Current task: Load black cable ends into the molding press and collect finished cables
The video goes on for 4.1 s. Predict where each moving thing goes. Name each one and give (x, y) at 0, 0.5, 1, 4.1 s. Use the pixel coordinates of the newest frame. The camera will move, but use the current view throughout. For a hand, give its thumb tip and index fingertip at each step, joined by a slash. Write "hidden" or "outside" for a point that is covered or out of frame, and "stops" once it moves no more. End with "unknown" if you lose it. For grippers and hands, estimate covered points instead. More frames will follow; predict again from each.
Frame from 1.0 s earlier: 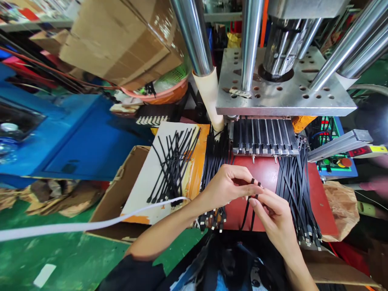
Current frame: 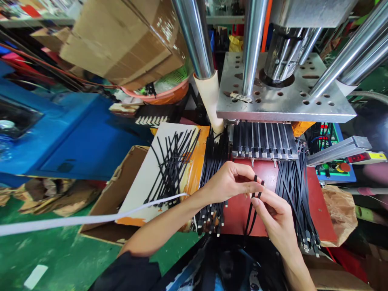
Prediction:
pair of flat black cables: (252, 210) (253, 211) (248, 179) hidden
left hand: (269, 193)/(260, 192) (267, 196)/(259, 193) (254, 141)/(251, 142) (250, 207)/(250, 217)
right hand: (253, 201)/(248, 208) (253, 203)/(249, 213) (243, 208)/(248, 220) (271, 233)/(272, 240)

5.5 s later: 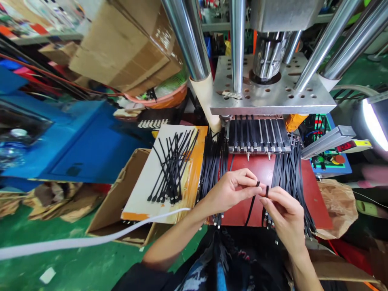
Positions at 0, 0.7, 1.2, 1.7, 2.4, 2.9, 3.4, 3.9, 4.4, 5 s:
pair of flat black cables: (255, 204) (257, 175) (267, 132) (269, 133) hidden hidden hidden hidden hidden hidden
pair of flat black cables: hidden hidden hidden hidden hidden hidden hidden (242, 175) (256, 192) (269, 194)
left hand: (266, 190)/(265, 194) (258, 136)/(259, 138) (257, 154)/(265, 146) (263, 148)/(264, 146) (271, 161)/(269, 141) (265, 123)/(263, 118) (228, 176)/(225, 180) (239, 185)/(234, 183) (257, 198)/(253, 202) (267, 202)/(267, 195)

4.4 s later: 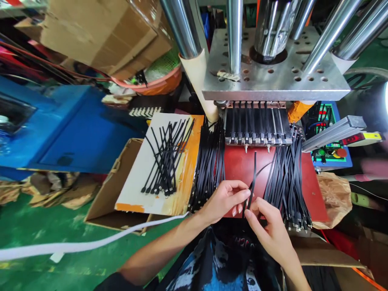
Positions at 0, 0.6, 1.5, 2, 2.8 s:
pair of flat black cables: (252, 186) (265, 188) (259, 175) (282, 125) hidden
left hand: (253, 192)/(249, 196) (263, 197)/(264, 189) (273, 144)/(270, 152) (271, 135)/(276, 122) (281, 143)/(281, 124)
right hand: (246, 212)/(252, 223) (257, 196)/(252, 204) (252, 199)/(257, 211) (277, 117)/(283, 126) (291, 127)/(279, 116)

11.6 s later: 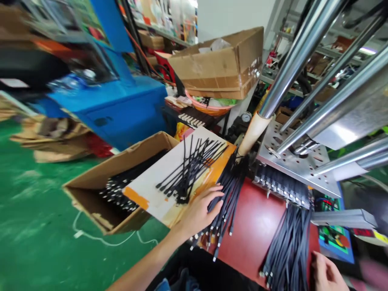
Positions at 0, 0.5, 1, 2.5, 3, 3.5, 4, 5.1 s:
bunch of molded black cables: hidden hidden hidden (265, 286) (236, 253) (192, 173) (195, 170) (195, 170)
pair of flat black cables: hidden hidden hidden hidden hidden hidden (230, 268) (266, 251)
left hand: (221, 201)/(226, 196) (221, 200)/(225, 195) (223, 208)/(230, 202) outside outside (182, 193)/(179, 175) (232, 257)/(238, 240) (282, 235)/(282, 235)

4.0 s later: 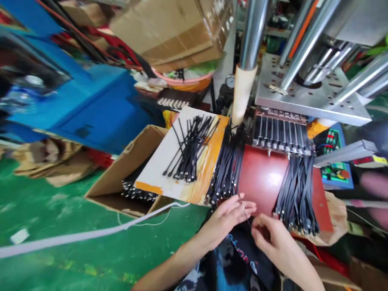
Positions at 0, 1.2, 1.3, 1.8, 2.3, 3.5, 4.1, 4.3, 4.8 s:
pair of flat black cables: (246, 215) (273, 195) (273, 196) (268, 188) (271, 130) hidden hidden hidden hidden
flat black cable: hidden hidden hidden hidden hidden (237, 183) (237, 183) (237, 183) (251, 177)
left hand: (245, 207)/(248, 195) (284, 179)/(285, 180) (288, 179)/(288, 184) (282, 163)/(284, 168) (257, 116)/(260, 112) (266, 131)/(266, 119) (245, 144)/(238, 146) (230, 164)/(226, 169) (263, 175)/(255, 188)
right hand: (253, 224)/(255, 231) (266, 206)/(259, 209) (270, 204)/(262, 202) (262, 185)/(265, 198) (267, 128)/(269, 138) (272, 122)/(266, 116) (292, 158)/(293, 155) (294, 194)/(298, 201) (293, 194)/(294, 203)

